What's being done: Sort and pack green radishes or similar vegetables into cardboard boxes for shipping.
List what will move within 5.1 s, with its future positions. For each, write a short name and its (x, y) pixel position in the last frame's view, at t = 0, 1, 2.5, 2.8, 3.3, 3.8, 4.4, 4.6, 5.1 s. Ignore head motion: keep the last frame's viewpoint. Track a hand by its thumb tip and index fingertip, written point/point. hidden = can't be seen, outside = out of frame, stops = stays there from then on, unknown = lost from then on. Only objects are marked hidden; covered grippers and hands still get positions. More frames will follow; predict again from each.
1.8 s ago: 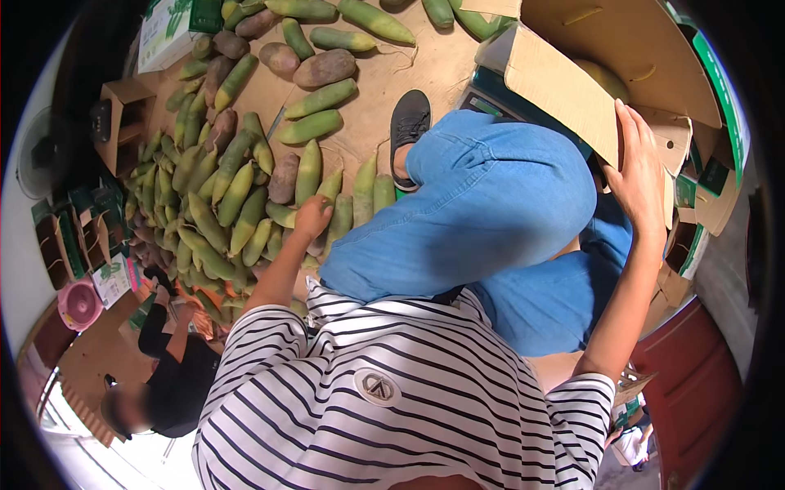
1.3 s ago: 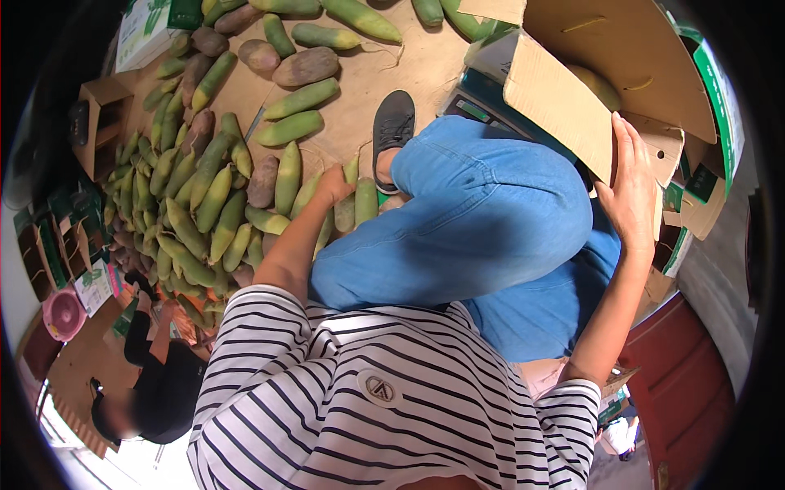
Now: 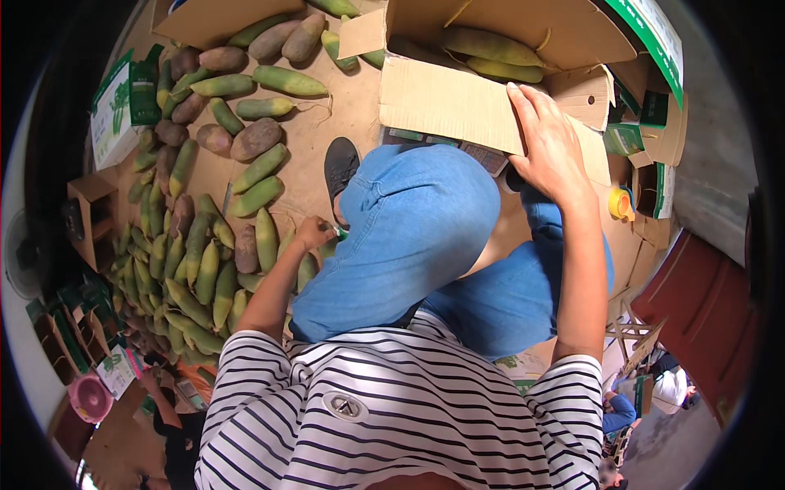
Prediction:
green radish: (328, 243) (228, 120) (469, 61) stops
green radish: (307, 272) (307, 272) (307, 272) (299, 256) (282, 221) (261, 171) (519, 68) (519, 68) hidden
left hand: (333, 230)/(322, 220) (213, 162)/(171, 147) (298, 262)/(290, 253) (312, 272)/(311, 256) (314, 269)/(309, 262) (262, 188)/(231, 171) (465, 54)/(451, 5) (312, 144)/(302, 128) (274, 267)/(265, 261)
right hand: (518, 146)/(516, 87) (518, 143)/(517, 85) (513, 160)/(520, 91) (377, 454)/(368, 416) outside/(363, 454) (408, 378)/(400, 347) (514, 154)/(527, 104) (518, 153)/(524, 102) (541, 148)/(532, 95)

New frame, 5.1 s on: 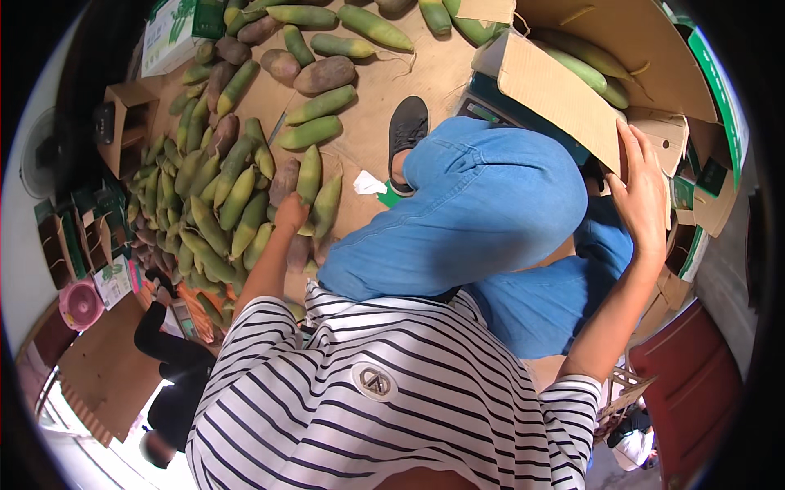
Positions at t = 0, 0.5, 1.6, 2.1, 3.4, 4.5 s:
green and white cardboard box: (595, 80) (595, 80) (595, 80) (595, 80) (595, 80) (619, 82)
green radish: (326, 206) (340, 192) outside (385, 49) hidden hidden
left hand: (310, 207)/(301, 198) (344, 210)/(328, 193) (280, 7)/outside (344, 48)/(317, 36) (674, 185)/(707, 144) (623, 107)/(620, 101)
right hand: (619, 174)/(627, 123) (609, 178)/(624, 127) (632, 172)/(636, 169) (633, 170)/(637, 162) (633, 170)/(639, 163) (661, 59)/(664, 59)

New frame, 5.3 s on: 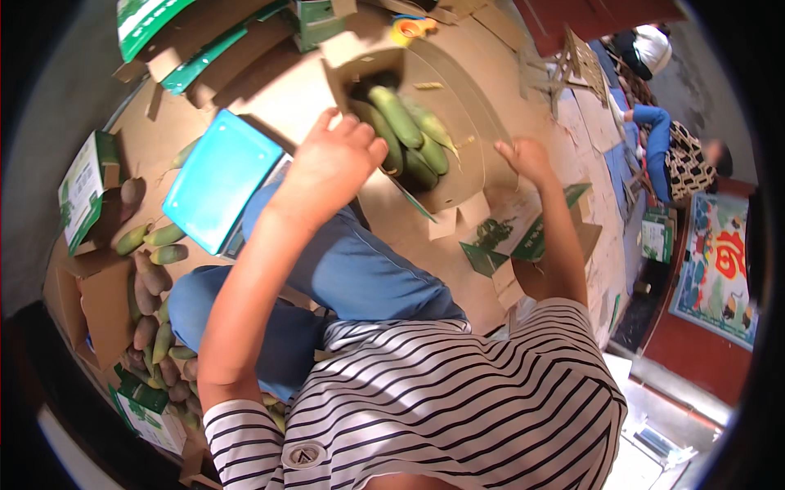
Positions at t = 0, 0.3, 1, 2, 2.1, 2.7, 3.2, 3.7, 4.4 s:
green and white cardboard box: (411, 129) (510, 162) (483, 184) hidden hidden hidden hidden hidden hidden
green and white cardboard box: (172, 24) (172, 24) (172, 24) (227, 10) (227, 13) (148, 89) (172, 170) (188, 179) (188, 179)
left hand: (360, 158)/(365, 150) (284, 148)/(286, 134) (253, 180)/(239, 175) (245, 194)/(233, 190) (247, 193)/(235, 188) (236, 199)/(221, 191) (273, 239)/(256, 225) (293, 237)/(274, 218) (169, 346)/(155, 343)
right hand: (498, 142)/(516, 154) (548, 194)/(555, 204) (390, 39)/(393, 53) outside outside (167, 25)/(171, 21) (209, 200)/(195, 201) (215, 199)/(192, 200) (221, 180)/(188, 185)

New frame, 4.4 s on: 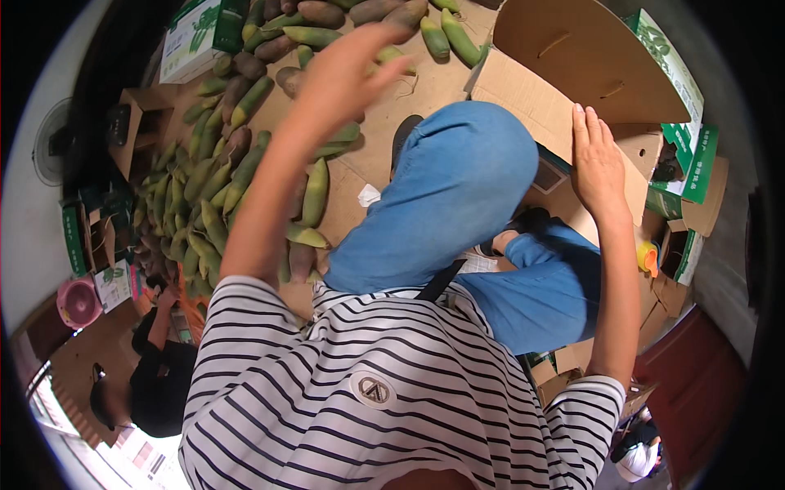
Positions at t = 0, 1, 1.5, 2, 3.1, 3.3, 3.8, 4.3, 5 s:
green radish: hidden (336, 135) (390, 35) (539, 66) hidden hidden hidden hidden hidden
green radish: (341, 132) (341, 132) (341, 132) (341, 132) (341, 132) (326, 119) (359, 110) (552, 0) (551, 94)
left hand: (412, 72)/(403, 47) (327, 159)/(313, 138) (391, 80)/(371, 52) (536, 39)/(544, 15) (352, 134)/(355, 127) (347, 137)/(351, 131) (327, 108)/(316, 108) (569, 24)/outside (372, 119)/(368, 111)
right hand: (586, 145)/(582, 107) (585, 164)/(587, 109) (575, 153)/(579, 108) (565, 159)/(577, 107) unknown

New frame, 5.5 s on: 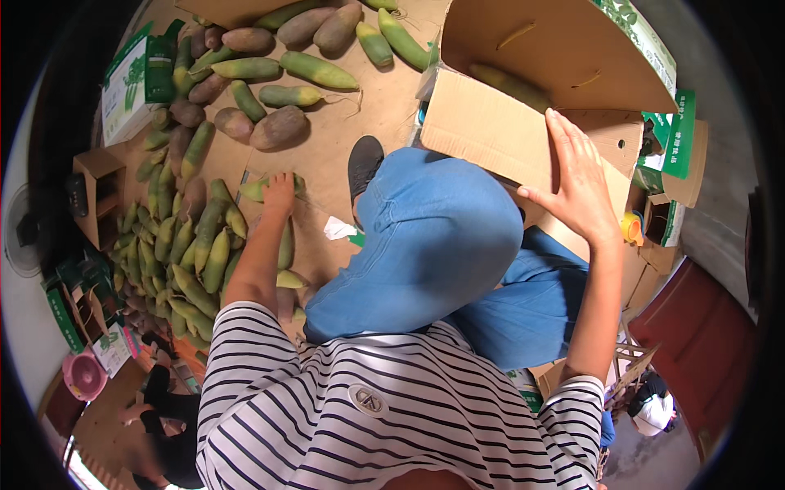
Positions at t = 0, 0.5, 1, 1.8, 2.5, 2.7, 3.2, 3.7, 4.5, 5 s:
green radish: (270, 187) (283, 190) (306, 94) hidden hidden hidden hidden hidden hidden hidden
green radish: hidden hidden hidden hidden (242, 269) (243, 264) (259, 238) (280, 158) (514, 89) (514, 89)
green radish: hidden hidden hidden hidden (176, 301) (176, 301) (176, 301) (176, 301) (176, 301) (236, 278)
purple-brown radish: hidden hidden hidden (261, 240) (261, 240) (261, 240) (288, 216) (307, 186) stops
left hand: (287, 191)/(288, 173) (296, 198)/(290, 177) (305, 132)/(245, 88) (333, 187)/(325, 168) (257, 285)/(236, 287) (257, 270)/(253, 285) (271, 253)/(259, 261) (290, 177)/(289, 187) (444, 113)/(420, 66) (236, 273)/(227, 282)
right hand: (526, 190)/(553, 111) (528, 179)/(547, 107) (533, 182)/(544, 113) (541, 178)/(544, 108) (547, 176)/(549, 106) (547, 177)/(548, 106) (547, 175)/(548, 104) (548, 176)/(548, 104) (543, 178)/(545, 109) (548, 173)/(550, 105)

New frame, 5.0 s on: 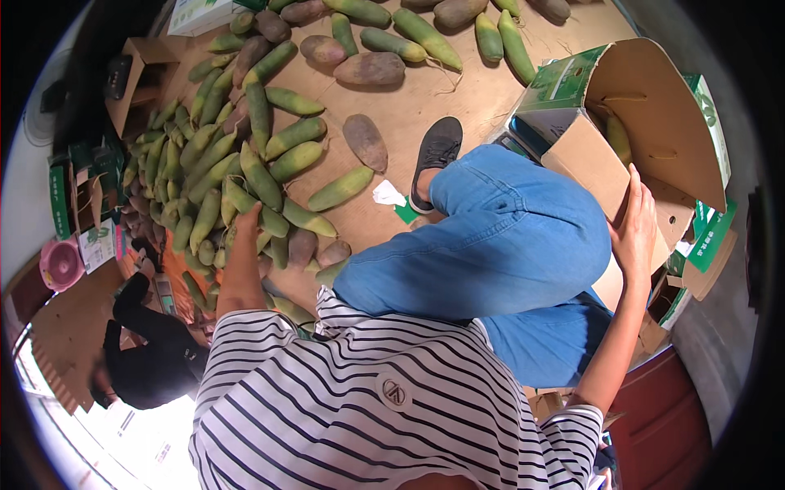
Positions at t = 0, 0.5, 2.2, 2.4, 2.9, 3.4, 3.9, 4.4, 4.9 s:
green radish: (340, 189) (340, 189) (340, 189) (340, 189) (360, 175) (395, 126) (411, 125) stops
green radish: (255, 208) (299, 133) hidden hidden hidden hidden hidden hidden hidden
purple-brown radish: (364, 142) (364, 142) (364, 142) (364, 142) (364, 142) (381, 98) (392, 89) stops
left hand: (258, 202)/(243, 209) (307, 160)/(286, 148) (293, 230)/(294, 212) (312, 228)/(306, 208) (340, 197)/(318, 176) (386, 159)/(366, 139) (389, 166)/(378, 145) (268, 229)/(265, 224) (285, 233)/(277, 216)

